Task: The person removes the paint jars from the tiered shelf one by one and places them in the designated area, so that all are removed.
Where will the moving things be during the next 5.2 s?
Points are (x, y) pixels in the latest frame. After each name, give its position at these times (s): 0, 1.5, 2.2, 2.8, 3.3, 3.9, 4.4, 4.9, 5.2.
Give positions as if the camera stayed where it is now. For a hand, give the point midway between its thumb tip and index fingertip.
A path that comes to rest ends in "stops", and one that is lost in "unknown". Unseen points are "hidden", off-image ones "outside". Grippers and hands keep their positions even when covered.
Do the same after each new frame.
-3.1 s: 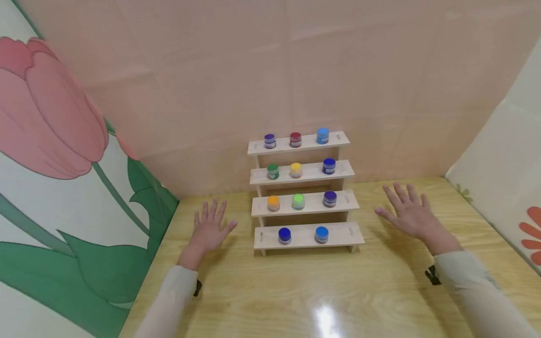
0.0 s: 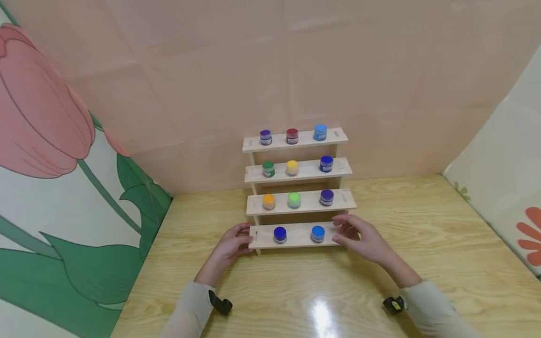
light blue paint jar: (318, 234) (318, 234) (339, 230) (375, 219) (382, 214) (387, 211) stops
right hand: (343, 230) (325, 234) (347, 232) (382, 218) (390, 212) (395, 209) (393, 206) (365, 220) (350, 225)

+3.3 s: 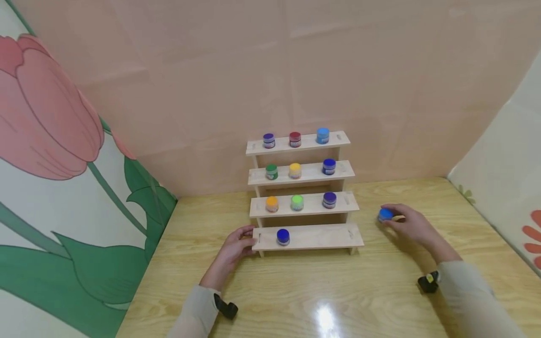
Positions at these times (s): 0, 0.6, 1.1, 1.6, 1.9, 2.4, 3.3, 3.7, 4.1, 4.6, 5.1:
dark blue paint jar: (283, 238) (283, 238) (283, 238) (283, 238) (283, 238) (283, 238) (283, 238) (283, 238) (283, 237) (286, 236) (314, 232)
right hand: (393, 215) (398, 212) (396, 209) (368, 222) (352, 227) (330, 231) (305, 233) (294, 234) (290, 236) (292, 236) (320, 232)

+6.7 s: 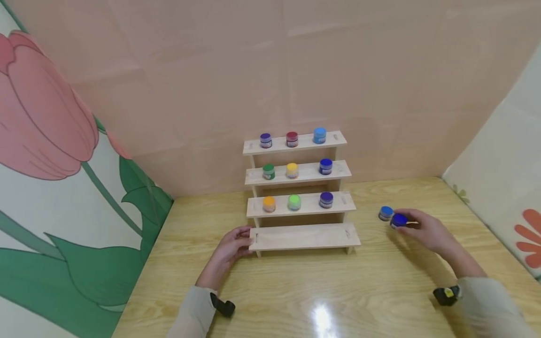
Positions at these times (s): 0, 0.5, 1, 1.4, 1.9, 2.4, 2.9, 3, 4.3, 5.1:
purple paint jar: (325, 199) (325, 199) (325, 199) (325, 199) (325, 199) (325, 199) (325, 199) (325, 199) (326, 200) (340, 197)
right hand: (406, 220) (413, 213) (410, 209) (408, 209) (406, 209) (407, 192) (374, 192) (368, 192) (334, 197) (347, 197)

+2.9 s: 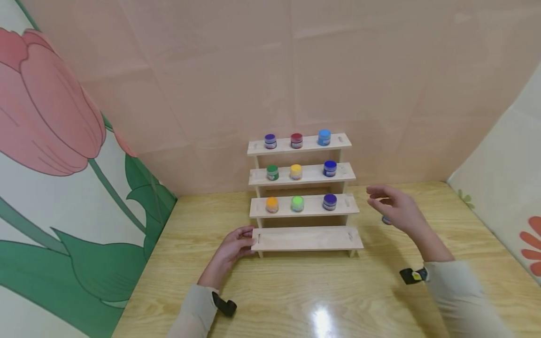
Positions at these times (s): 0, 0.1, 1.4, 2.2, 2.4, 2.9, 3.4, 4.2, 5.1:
purple paint jar: (330, 202) (330, 202) (330, 202) (343, 200) (356, 201) (387, 206) (410, 210) (421, 215) (418, 215)
right hand: (378, 195) (372, 195) (337, 199) (351, 199) (363, 199) (393, 204) (417, 209) (428, 214) (424, 214)

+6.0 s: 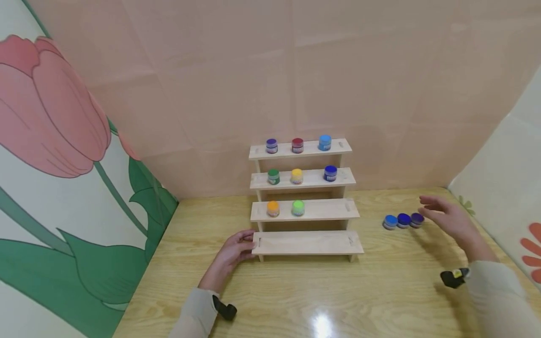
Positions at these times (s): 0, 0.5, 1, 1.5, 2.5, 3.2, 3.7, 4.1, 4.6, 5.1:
light green paint jar: (298, 207) (298, 207) (298, 207) (298, 207) (298, 208) (299, 207) (315, 209) (337, 211) (366, 220) (387, 227)
right hand: (429, 204) (387, 198) (348, 203) (325, 205) (308, 205) (306, 207) (322, 209) (344, 210) (372, 217) (393, 225)

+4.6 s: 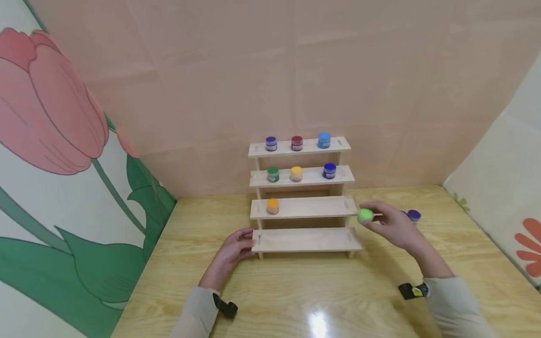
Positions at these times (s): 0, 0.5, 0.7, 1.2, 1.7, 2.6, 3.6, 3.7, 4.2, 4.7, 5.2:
light green paint jar: (365, 217) (385, 224) (391, 228) (395, 232) (394, 235) stops
right hand: (371, 214) (391, 222) (398, 226) (403, 230) (401, 233) (404, 224) (345, 203) (341, 203) (322, 201) (303, 200) (288, 202)

